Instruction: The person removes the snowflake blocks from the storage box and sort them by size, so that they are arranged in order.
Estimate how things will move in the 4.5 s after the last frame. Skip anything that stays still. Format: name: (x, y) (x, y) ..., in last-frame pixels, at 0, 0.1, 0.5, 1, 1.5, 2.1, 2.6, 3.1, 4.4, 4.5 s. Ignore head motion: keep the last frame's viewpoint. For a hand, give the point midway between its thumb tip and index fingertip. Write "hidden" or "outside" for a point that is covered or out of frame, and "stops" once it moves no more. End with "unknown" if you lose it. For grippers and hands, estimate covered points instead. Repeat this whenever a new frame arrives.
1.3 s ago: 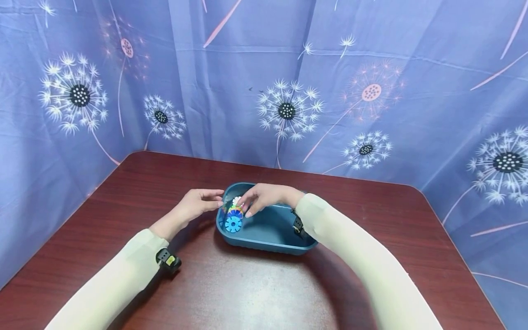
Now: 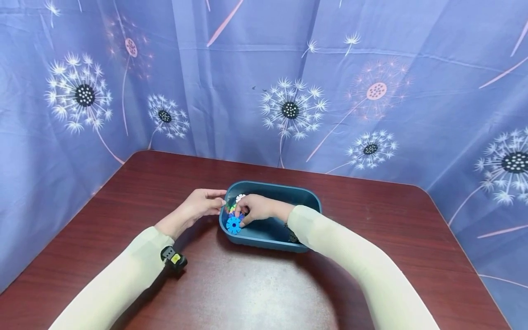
light blue snowflake block: (234, 225) (233, 223) (234, 217) (240, 208) (248, 201) (247, 244) (239, 266) (233, 265) (230, 271) (229, 271)
right hand: (241, 222) (241, 221) (242, 212) (246, 202) (255, 196) (256, 242) (247, 267) (242, 264) (241, 268) (240, 268)

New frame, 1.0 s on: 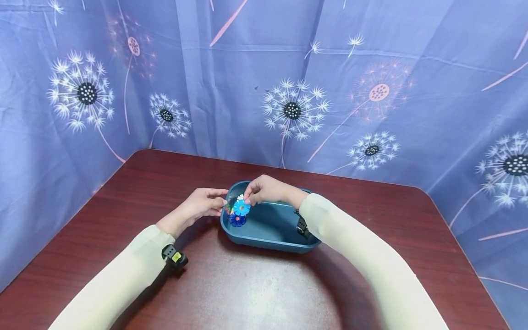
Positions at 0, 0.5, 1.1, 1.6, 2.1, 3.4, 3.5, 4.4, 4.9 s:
light blue snowflake block: (242, 208) (250, 201) (248, 244) (240, 267) (234, 265) (231, 271) stops
right hand: (248, 202) (257, 197) (258, 242) (249, 267) (243, 264) (242, 268) (242, 268) (251, 227) (252, 205)

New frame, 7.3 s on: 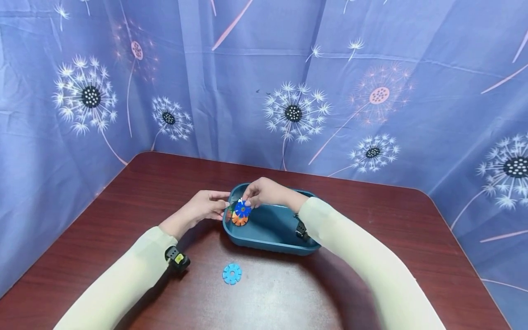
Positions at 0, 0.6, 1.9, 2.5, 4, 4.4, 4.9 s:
dark blue snowflake block: (243, 209) (249, 203) (261, 273) (259, 278) stops
right hand: (247, 203) (256, 198) (271, 272) (268, 279) stops

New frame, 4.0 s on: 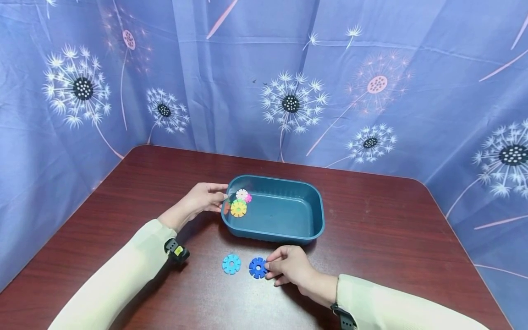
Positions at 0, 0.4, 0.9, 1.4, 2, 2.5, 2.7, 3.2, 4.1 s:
right hand: (268, 266) (268, 267) (268, 268) (273, 216) (262, 186) (252, 199) (248, 202) (240, 208) (240, 207)

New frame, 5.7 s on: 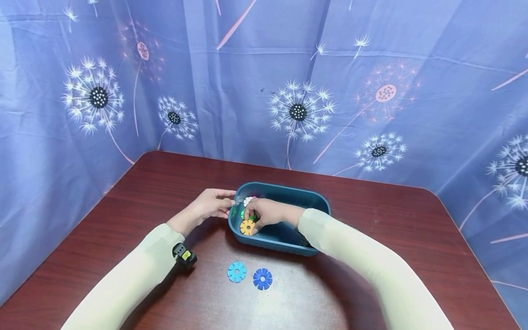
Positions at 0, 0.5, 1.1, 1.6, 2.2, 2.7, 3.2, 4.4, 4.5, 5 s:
yellow snowflake block: (248, 227) (247, 217) (268, 200) (284, 220) (293, 263) (290, 280) (293, 281) stops
right hand: (251, 227) (252, 212) (275, 197) (293, 219) (301, 263) (298, 279) (300, 280) (298, 274) (296, 267) (278, 209)

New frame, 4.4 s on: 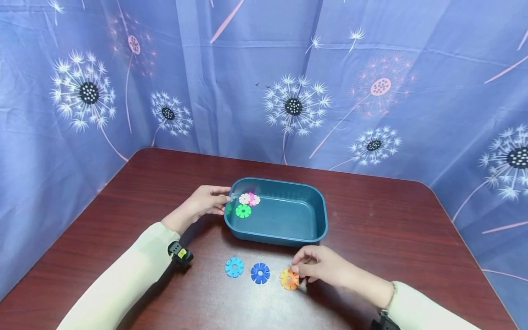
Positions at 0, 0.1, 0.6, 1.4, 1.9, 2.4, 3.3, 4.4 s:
green snowflake block: (243, 211) (243, 211) (243, 211) (243, 211) (243, 211) (244, 210) (270, 196) (327, 278)
right hand: (295, 269) (293, 261) (275, 204) (250, 204) (245, 211) (247, 210) (275, 191) (331, 272)

